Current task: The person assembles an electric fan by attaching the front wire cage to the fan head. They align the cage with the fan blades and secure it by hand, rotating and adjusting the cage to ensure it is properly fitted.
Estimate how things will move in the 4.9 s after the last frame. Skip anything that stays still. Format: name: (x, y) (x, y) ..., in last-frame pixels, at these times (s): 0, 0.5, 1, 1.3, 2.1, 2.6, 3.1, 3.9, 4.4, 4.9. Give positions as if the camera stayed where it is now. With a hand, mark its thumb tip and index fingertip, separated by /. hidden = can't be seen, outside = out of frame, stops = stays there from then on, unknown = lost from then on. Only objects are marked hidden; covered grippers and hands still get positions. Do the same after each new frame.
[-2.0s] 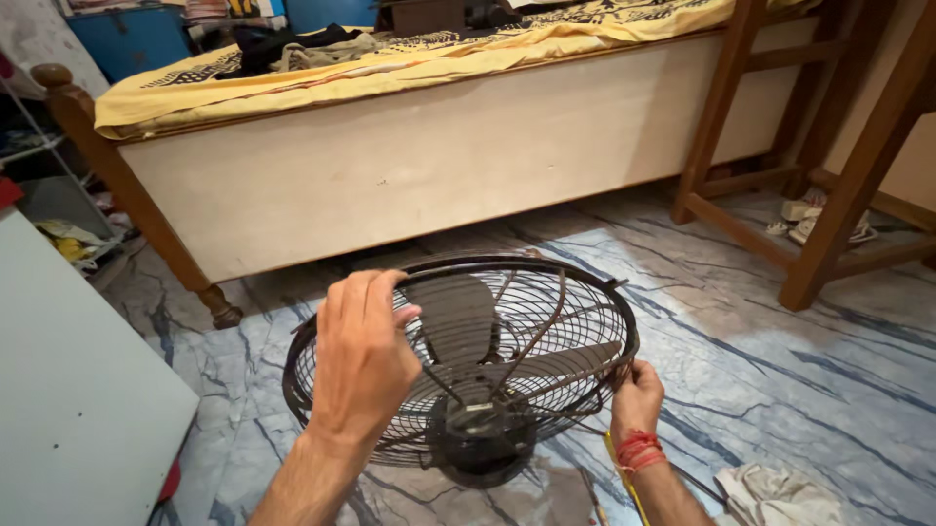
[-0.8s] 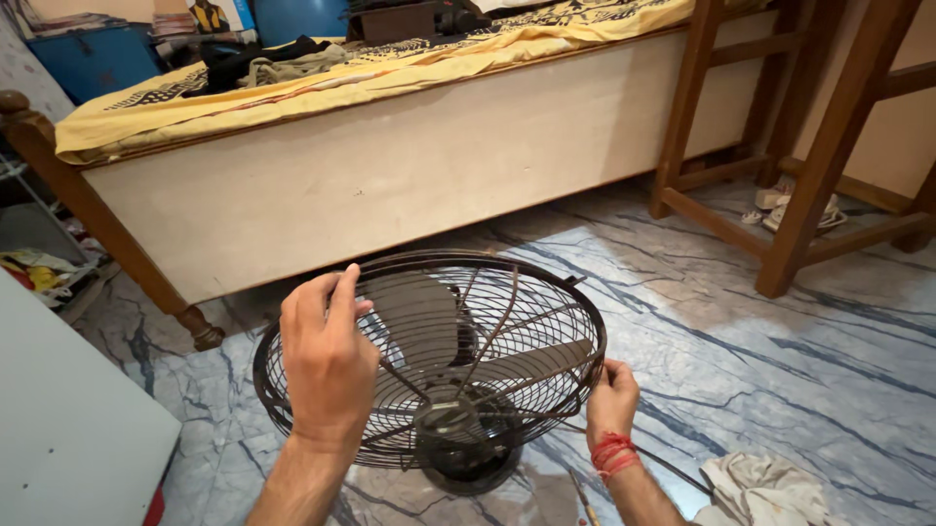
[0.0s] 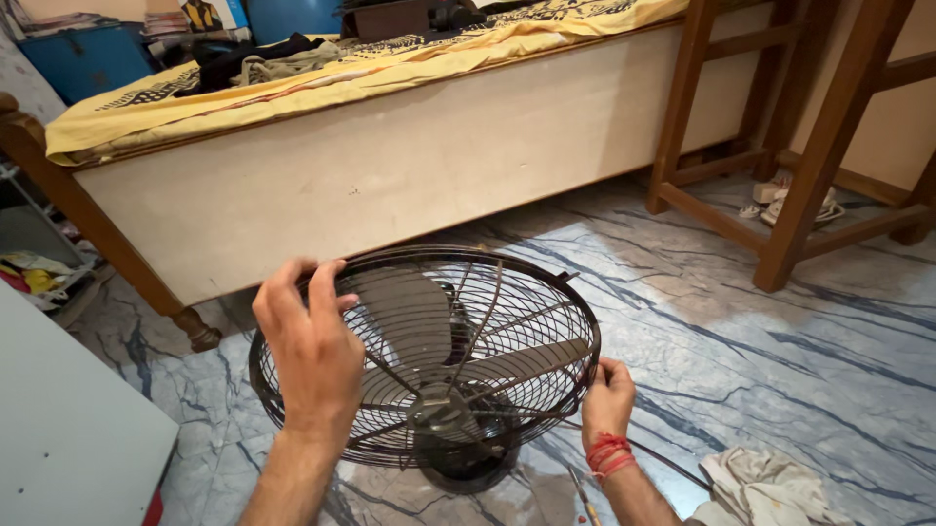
black table fan with wire cage: (431, 362) (433, 365) (441, 369) (440, 367) (435, 359) (431, 354) (440, 344) (428, 346) (417, 342) (423, 338)
left hand: (326, 310)/(335, 265) (356, 294)/(356, 260) (359, 276)/(361, 264) (357, 269)/(358, 265) (345, 267)/(351, 266) (355, 269)/(360, 265) (462, 474)/(494, 461) (470, 441)/(486, 429) (496, 450)/(514, 423) (504, 443)/(513, 421)

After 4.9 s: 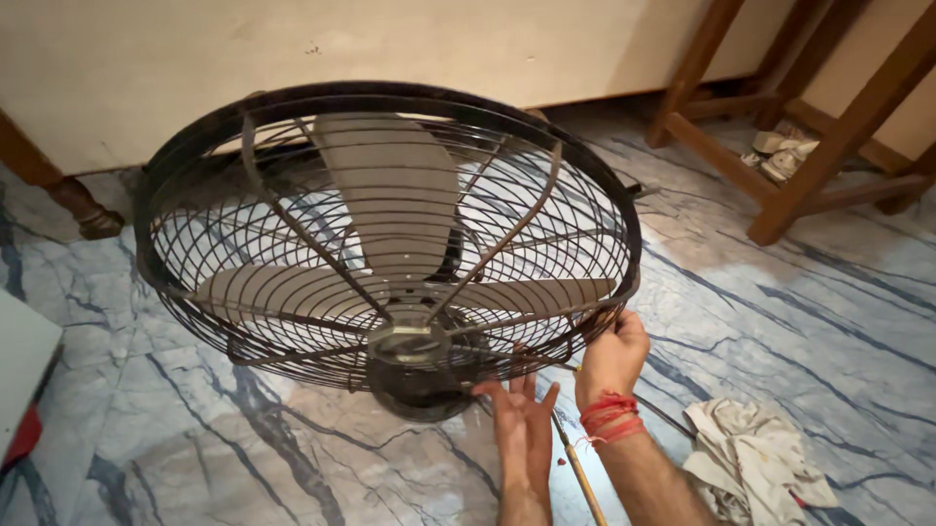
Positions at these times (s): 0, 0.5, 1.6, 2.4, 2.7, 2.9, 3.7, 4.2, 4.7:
black table fan with wire cage: (395, 251) (392, 250) (405, 244) (417, 223) (418, 223) (397, 232) (389, 237) (398, 241) (401, 239)
left hand: (481, 382)/(492, 359) (517, 381)/(513, 381) (515, 374)/(506, 358) (524, 369)/(521, 356) (529, 364)/(518, 362) (543, 370)/(543, 356) (543, 369)/(543, 354) (512, 372)/(527, 360) (498, 370)/(538, 359)

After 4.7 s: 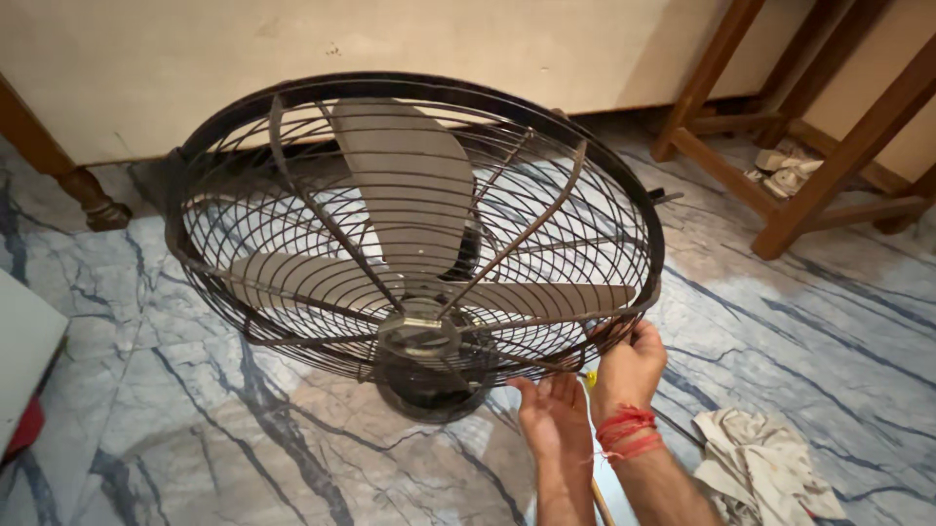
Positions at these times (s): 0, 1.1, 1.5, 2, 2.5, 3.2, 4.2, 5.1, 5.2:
black table fan with wire cage: (417, 245) (446, 274) (444, 278) (446, 286) (454, 287) (520, 277) (457, 295) (449, 299) (444, 307)
left hand: (510, 380)/(551, 370) (631, 60)/(651, 3) (601, 86)/(609, 87) (652, 127)/(638, 123) (668, 127)/(657, 119) (672, 131)/(658, 125) (654, 167)/(652, 152) (130, 311)/(126, 283) (138, 319)/(131, 288)
right hand: (608, 331)/(610, 323) (617, 311)/(609, 308) (615, 311)/(606, 310) (615, 312)/(605, 313) (616, 314)/(606, 316) (652, 208)/(689, 153) (671, 168)/(666, 161) (674, 163)/(664, 158) (670, 157)/(668, 146)

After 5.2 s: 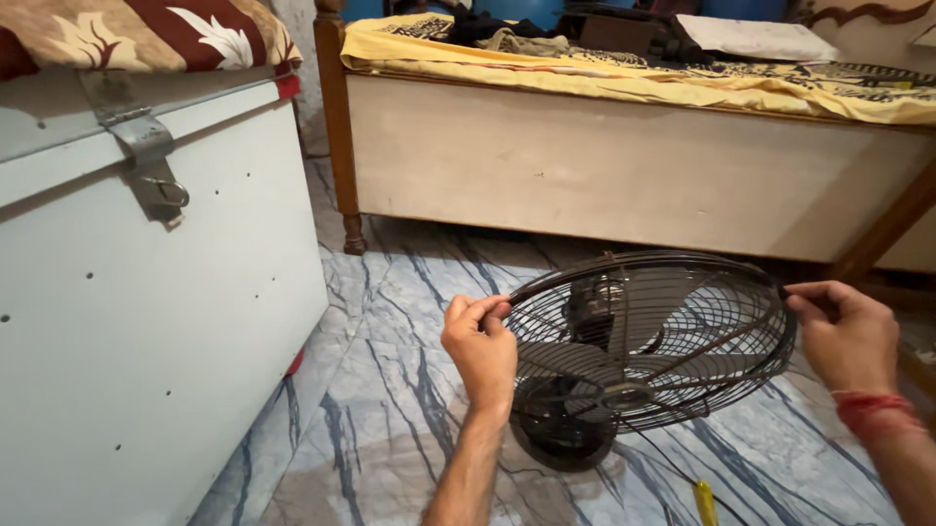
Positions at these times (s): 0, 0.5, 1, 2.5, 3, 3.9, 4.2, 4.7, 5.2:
right hand: (804, 299)/(804, 292) (536, 356)/(526, 277) (545, 330)/(523, 290) (540, 339)/(521, 294) (540, 339)/(524, 294) (530, 303)/(537, 302) (532, 305)/(530, 297) (743, 338)/(781, 321) (691, 418)/(718, 402)

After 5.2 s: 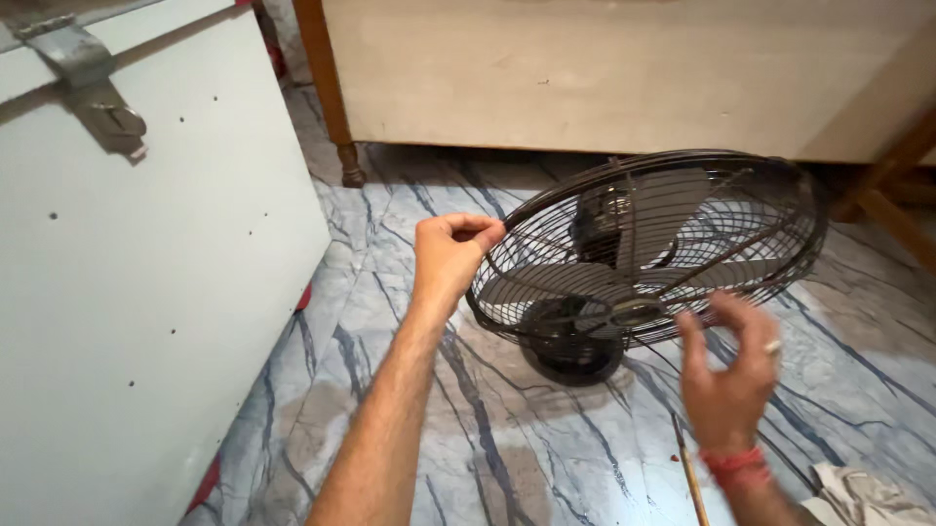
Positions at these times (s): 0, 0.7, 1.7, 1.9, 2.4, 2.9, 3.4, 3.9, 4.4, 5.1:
black table fan with wire cage: (632, 260) (620, 263) (648, 246) (645, 242) (649, 283) (624, 261) (574, 282) (548, 288) (608, 274) (607, 271)
left hand: (497, 227)/(495, 224) (486, 236)/(493, 231) (498, 229)/(496, 225) (499, 225)/(503, 225) (488, 246)/(492, 248) (481, 232)/(483, 237) (430, 315)/(432, 306) (491, 346)/(505, 346) (510, 349)/(514, 339) (506, 348)/(493, 336)
right hand: (682, 314)/(711, 296) (696, 175)/(733, 145) (577, 335)/(588, 328) (573, 336)/(587, 330) (574, 359)/(588, 342) (652, 229)/(676, 180) (559, 198)/(575, 179) (569, 193)/(576, 174) (556, 195)/(572, 179) (552, 186)/(563, 180)

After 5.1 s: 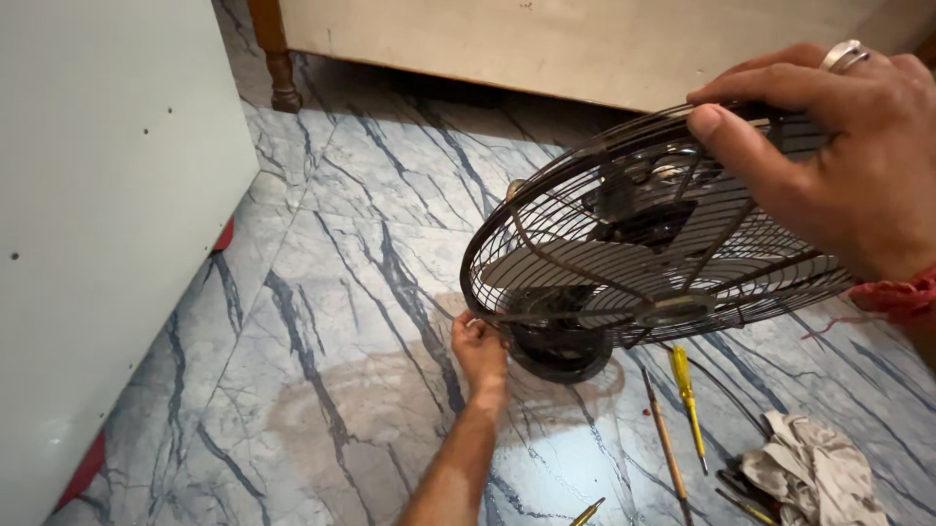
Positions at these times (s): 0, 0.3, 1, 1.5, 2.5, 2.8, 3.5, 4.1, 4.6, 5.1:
black table fan with wire cage: (658, 241) (657, 242) (658, 245) (659, 247) (658, 247) (656, 245) (660, 250) (662, 263) (659, 266) (651, 263)
left hand: (492, 322)/(476, 309) (489, 324)/(482, 310) (484, 323)/(481, 310) (481, 325)/(482, 318) (489, 322)/(471, 314) (489, 325)/(473, 311) (474, 320)/(495, 310) (483, 318)/(520, 303) (480, 308)/(492, 298) (466, 252)/(468, 241)
right hand: (701, 111)/(710, 105) (699, 114)/(711, 100) (691, 127)/(705, 124) (682, 129)/(703, 129) (689, 108)/(706, 107) (681, 107)/(703, 112) (665, 117)/(690, 113) (675, 131)/(692, 117) (671, 130)/(686, 116) (686, 138)/(700, 119)

